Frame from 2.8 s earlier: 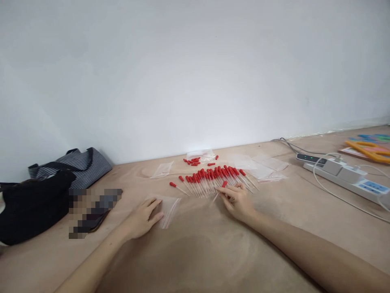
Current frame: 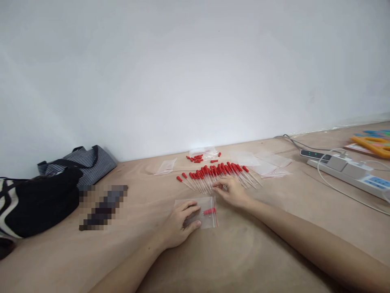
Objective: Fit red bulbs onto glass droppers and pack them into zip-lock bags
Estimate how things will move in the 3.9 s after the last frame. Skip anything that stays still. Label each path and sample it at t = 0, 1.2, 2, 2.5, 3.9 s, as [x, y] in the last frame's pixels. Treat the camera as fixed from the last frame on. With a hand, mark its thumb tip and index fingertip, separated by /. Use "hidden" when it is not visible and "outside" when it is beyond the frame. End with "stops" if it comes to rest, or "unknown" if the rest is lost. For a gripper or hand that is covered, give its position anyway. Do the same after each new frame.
glass dropper with red bulb: [186, 184] [232, 188] [205, 209] [202, 214] [199, 212]
right hand: [213, 189]/[212, 189] [234, 184]/[239, 176] [216, 207]/[217, 208] [217, 211]/[214, 212] [217, 175]/[220, 175]

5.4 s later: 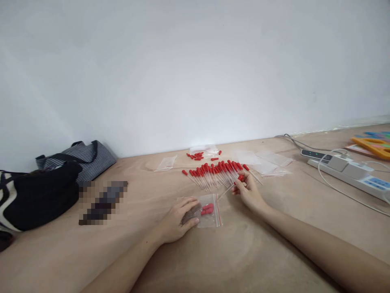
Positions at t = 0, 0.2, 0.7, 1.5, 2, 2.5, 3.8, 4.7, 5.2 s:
glass dropper with red bulb: [232, 187] [227, 190] [206, 202] [200, 207] [198, 208] [196, 206] [197, 203] [196, 203] hidden
glass dropper with red bulb: hidden hidden hidden hidden hidden [211, 170] [219, 202] [211, 206] [202, 214]
right hand: [234, 179]/[238, 174] [230, 183]/[236, 181] [217, 197]/[218, 196] [212, 206]/[211, 203] [215, 204]/[209, 207] [207, 167]/[209, 164] [230, 185]/[233, 188] [222, 200]/[224, 199] [214, 214]/[216, 207]

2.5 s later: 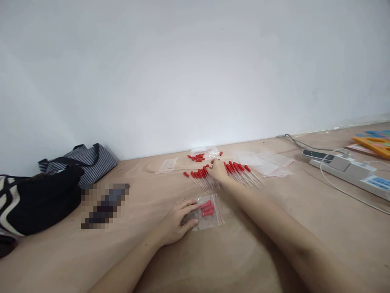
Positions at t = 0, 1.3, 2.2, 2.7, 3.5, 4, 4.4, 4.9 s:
glass dropper with red bulb: [213, 172] [221, 203] [214, 208] [205, 216] stops
glass dropper with red bulb: hidden hidden hidden hidden hidden hidden [221, 171] [230, 195]
left hand: [197, 221]/[202, 207] [198, 220]/[201, 200] [200, 221]/[201, 200] [199, 221]/[200, 199] [199, 225]/[203, 202] [198, 224]/[203, 206] [198, 224]/[203, 205] [198, 221]/[202, 202]
right hand: [209, 168]/[210, 165] [232, 186]/[235, 189] [224, 201]/[226, 200] [217, 216]/[219, 208] [219, 204]/[215, 206] [214, 173]/[217, 169] [219, 172]/[222, 157] [228, 190]/[232, 182]

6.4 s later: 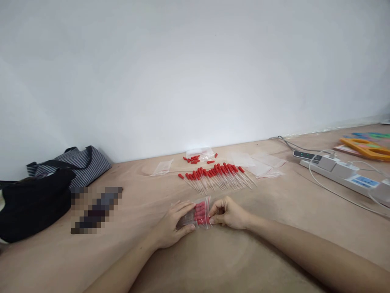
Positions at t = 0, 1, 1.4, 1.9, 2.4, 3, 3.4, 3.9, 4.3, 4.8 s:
clear zip-lock bag: [194, 214] [188, 205] [184, 199] [186, 197] [184, 195] [184, 197] [183, 196] stops
left hand: [193, 227]/[197, 205] [181, 209]/[185, 205] [186, 211]/[183, 220] [188, 211]/[182, 218] [188, 212]/[182, 218] [177, 214]/[181, 214] [174, 210]/[177, 213] [184, 209]/[188, 208] stops
right hand: [207, 222]/[210, 220] [206, 209]/[203, 204] [197, 206]/[203, 204] [193, 211]/[199, 200] [189, 207]/[193, 201] [205, 206]/[199, 203] [200, 202]/[201, 203] [196, 203]/[198, 204] [195, 204]/[196, 204] [193, 203]/[193, 204]

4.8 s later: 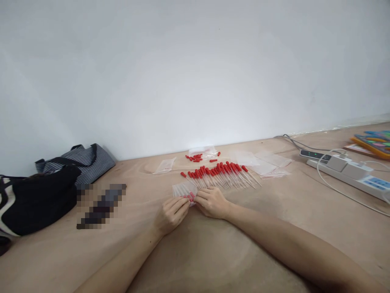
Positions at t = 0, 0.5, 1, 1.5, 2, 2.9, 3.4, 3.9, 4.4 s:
clear zip-lock bag: [185, 193] [184, 194] [185, 194] [184, 194] [184, 195] [179, 197] [169, 202] [156, 187] [157, 188]
glass dropper with red bulb: [190, 180] [190, 180] [190, 180] [190, 180] [190, 180] [190, 180] [190, 180] [187, 181] [192, 195]
left hand: [188, 206]/[192, 205] [185, 206]/[189, 206] [173, 207]/[175, 208] [177, 208]/[180, 208] [176, 208]/[181, 210] [173, 210]/[180, 209] [166, 221]/[172, 205] [154, 181]/[159, 180] [160, 165]/[162, 166]
right hand: [195, 202]/[195, 202] [194, 205]/[194, 205] [194, 203]/[197, 203] [185, 206]/[188, 206] [184, 207]/[187, 208] [193, 200]/[194, 202] [204, 195]/[206, 196] [189, 181]/[191, 180] [204, 197]/[206, 197]

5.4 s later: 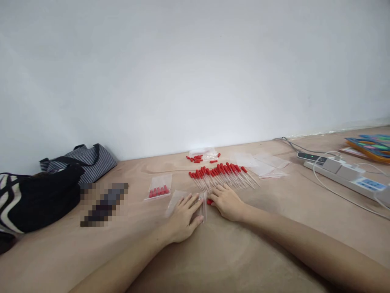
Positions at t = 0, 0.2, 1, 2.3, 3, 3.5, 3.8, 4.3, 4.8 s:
clear zip-lock bag: [185, 206] [191, 211] [193, 211] [204, 210] [205, 211] [206, 211] [204, 211] stops
glass dropper with red bulb: [218, 203] [229, 192] [223, 192] [205, 212] [205, 212] [206, 212] [203, 216] stops
glass dropper with red bulb: hidden hidden hidden hidden [220, 172] [232, 190] [227, 196] [215, 203] [201, 210]
left hand: [202, 217]/[206, 200] [208, 220]/[209, 201] [211, 226]/[206, 196] [200, 222]/[204, 207] [200, 222]/[204, 208] [200, 220]/[204, 203] stops
right hand: [212, 202]/[212, 201] [225, 195]/[222, 195] [228, 185]/[229, 183] [218, 177]/[216, 176] [220, 170]/[218, 171] [234, 183]/[237, 185] [230, 190]/[235, 188] [223, 198]/[223, 199] [219, 203]/[214, 206]

